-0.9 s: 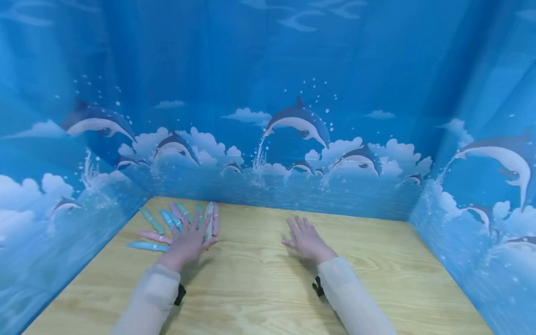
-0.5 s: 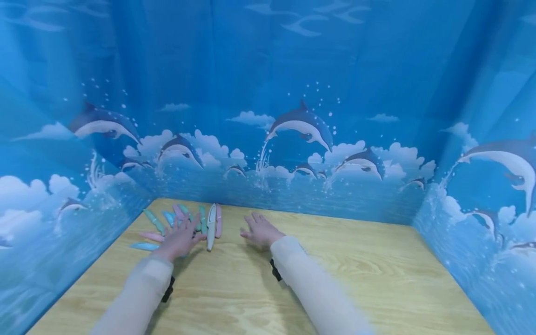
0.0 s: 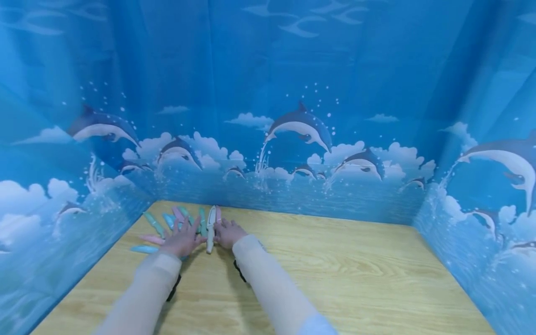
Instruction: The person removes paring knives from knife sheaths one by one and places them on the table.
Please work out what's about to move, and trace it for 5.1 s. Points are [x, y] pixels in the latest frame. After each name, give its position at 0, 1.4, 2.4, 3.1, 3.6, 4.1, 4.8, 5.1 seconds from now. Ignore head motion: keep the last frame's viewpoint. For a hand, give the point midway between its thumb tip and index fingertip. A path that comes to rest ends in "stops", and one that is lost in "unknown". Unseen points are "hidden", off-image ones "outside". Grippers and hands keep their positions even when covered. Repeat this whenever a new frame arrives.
pink-handled paring knife: [219, 223] hidden [290, 251] [308, 262] [307, 267] stops
pink knife sheath: [219, 213] hidden [279, 250] [293, 262] [292, 266] stops
left hand: [202, 228] [212, 233] [281, 245] [291, 270] [293, 274] stops

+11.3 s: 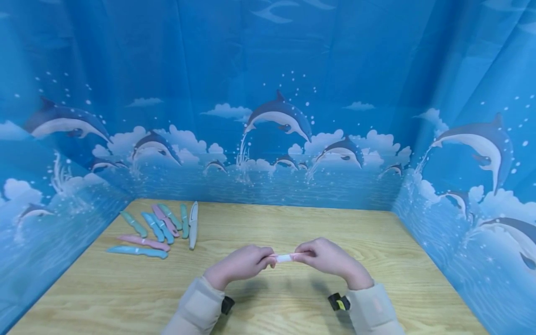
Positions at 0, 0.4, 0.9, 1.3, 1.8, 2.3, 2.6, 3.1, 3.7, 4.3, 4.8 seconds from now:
pink-handled paring knife: [292, 257] [293, 258] [294, 258] [295, 257] [297, 256] [313, 236] [300, 226] [271, 213] [248, 227] stops
pink knife sheath: [273, 259] [272, 259] [271, 259] [272, 259] [270, 258] [252, 242] [244, 226] [238, 215] [233, 223] [228, 225] [228, 227]
left hand: [273, 264] [274, 266] [274, 265] [273, 266] [271, 264] [255, 248] [247, 232] [241, 216] [234, 218] [224, 226] [225, 226]
right hand: [292, 261] [293, 262] [294, 261] [295, 261] [297, 260] [312, 239] [301, 229] [269, 218] [245, 233] [242, 234] [240, 235]

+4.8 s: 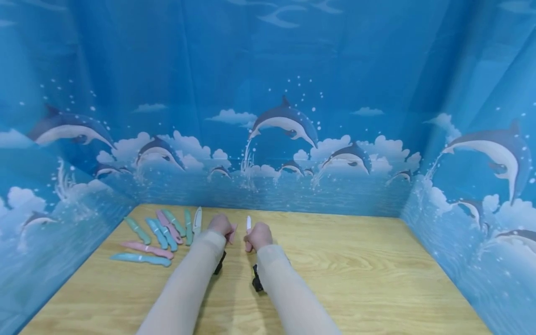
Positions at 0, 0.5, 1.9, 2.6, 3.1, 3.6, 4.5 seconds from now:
white-handled paring knife: [197, 235] [197, 235] hidden hidden [191, 223] [216, 226] [268, 256]
white knife sheath: [198, 219] [198, 219] [198, 219] [200, 213] [202, 209] [240, 208] [283, 250]
left hand: [229, 232] [228, 230] [203, 238] unknown
right hand: [245, 241] [244, 241] [245, 240] [243, 240] [251, 225] [264, 215] [275, 244]

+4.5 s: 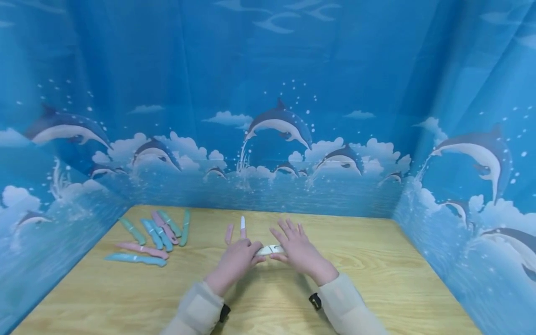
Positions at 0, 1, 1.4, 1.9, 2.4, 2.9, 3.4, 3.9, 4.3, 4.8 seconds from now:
white-handled paring knife: [263, 251] [271, 259] stops
white knife sheath: [278, 248] [285, 259] [287, 260] stops
left hand: [263, 255] [269, 264] stops
right hand: [270, 243] [278, 261] stops

